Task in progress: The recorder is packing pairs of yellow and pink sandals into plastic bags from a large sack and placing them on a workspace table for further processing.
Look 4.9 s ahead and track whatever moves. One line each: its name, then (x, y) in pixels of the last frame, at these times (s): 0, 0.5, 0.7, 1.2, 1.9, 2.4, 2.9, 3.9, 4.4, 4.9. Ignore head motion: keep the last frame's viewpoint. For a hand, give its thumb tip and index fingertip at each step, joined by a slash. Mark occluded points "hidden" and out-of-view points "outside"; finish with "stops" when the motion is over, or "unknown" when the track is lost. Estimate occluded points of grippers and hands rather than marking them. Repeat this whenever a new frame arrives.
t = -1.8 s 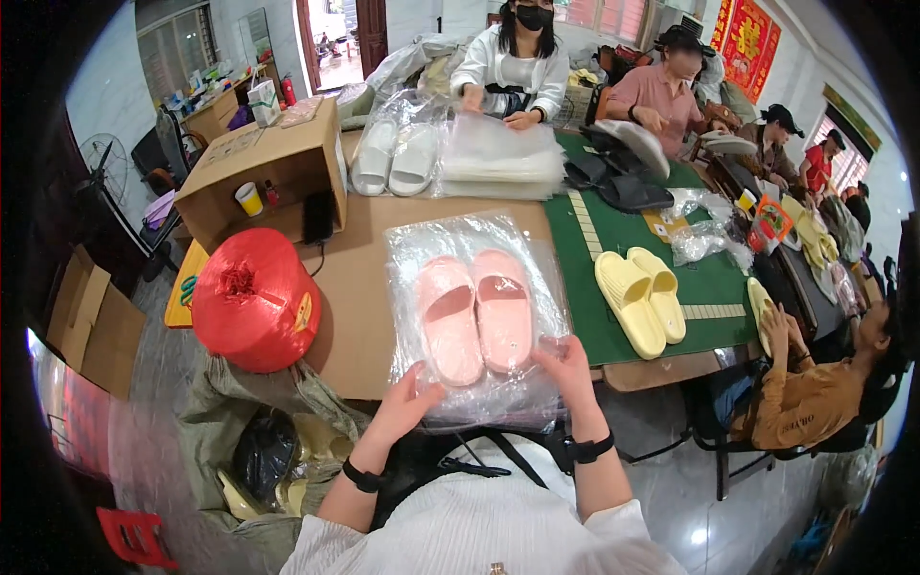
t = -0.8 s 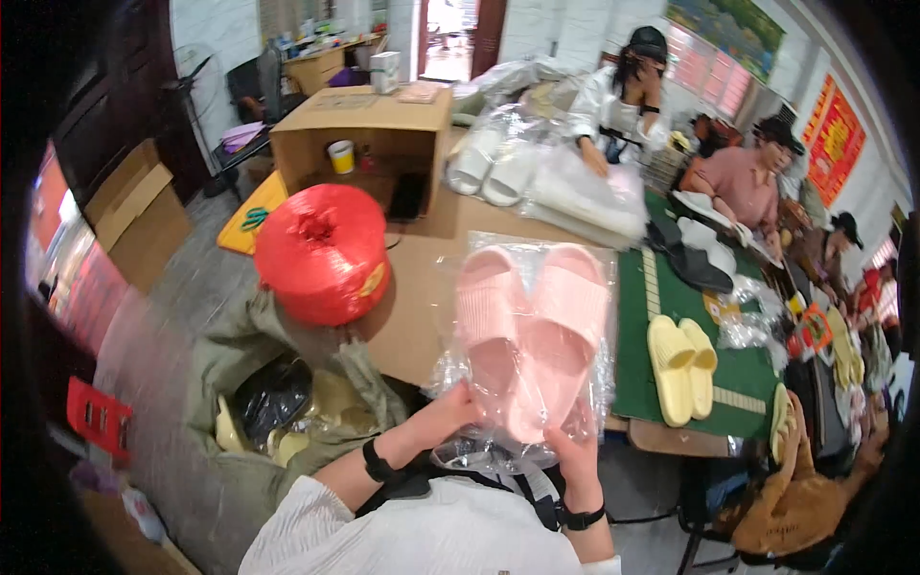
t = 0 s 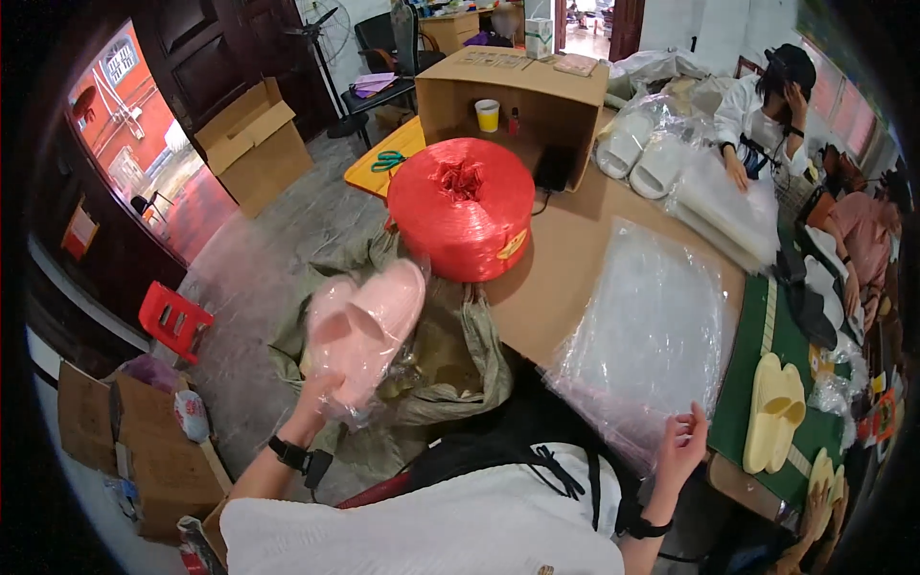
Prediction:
bagged pair of pink sandals: (359, 331) (374, 347) (384, 324) (415, 311) (410, 318) (404, 326) stops
pair of yellow sandals: (773, 413) (773, 413) (773, 413) (773, 413) (773, 413) (773, 413) (765, 409) (728, 454) (679, 465) (649, 455)
left hand: (344, 375)/(347, 366) (350, 366)/(347, 368) (354, 321)/(353, 325) (415, 313)/(391, 307) (454, 317)/(444, 311) (595, 407)/(616, 383) (593, 406)/(615, 386) (619, 392)/(619, 379) (610, 386)/(614, 383) (631, 384)/(632, 379)
right hand: (666, 423)/(689, 403) (673, 414)/(688, 403) (675, 417)/(688, 407) (684, 426)/(696, 417) (663, 412)/(678, 403) (755, 433)/(773, 427) (763, 409)/(765, 418) (721, 466)/(729, 456) (677, 481)/(684, 472) (648, 469)/(655, 477)

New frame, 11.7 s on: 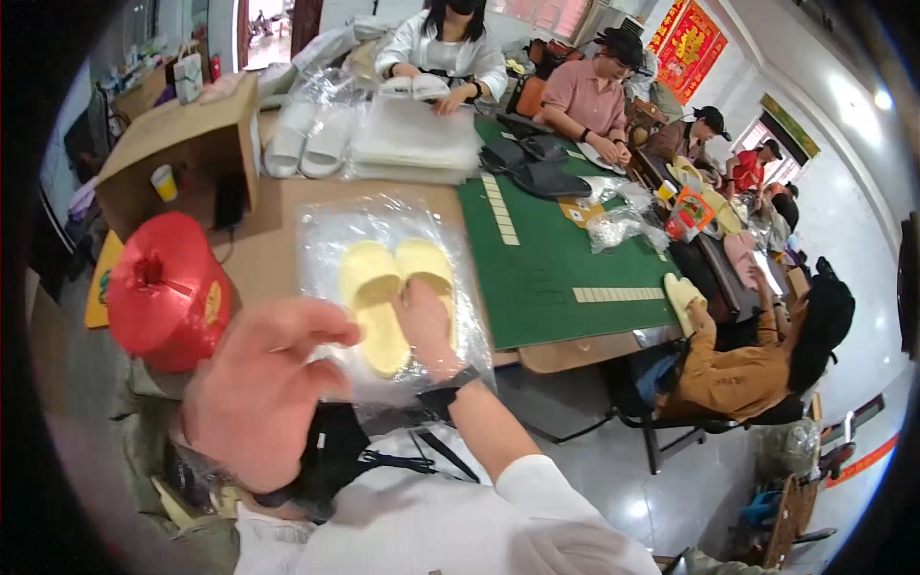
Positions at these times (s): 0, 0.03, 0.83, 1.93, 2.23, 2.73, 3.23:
left hand: (242, 398)/(297, 317) (286, 371)/(328, 309) (333, 400)/(328, 347) (332, 390)/(337, 380) (321, 376)/(329, 374) (324, 349)/(328, 364) (351, 343)/(321, 321)
right hand: (389, 292)/(401, 293) (391, 293)/(403, 293) (464, 419)/(457, 401) (473, 344)/(469, 345) (482, 342)/(476, 350) (475, 335)/(482, 344) (420, 353)/(426, 344)

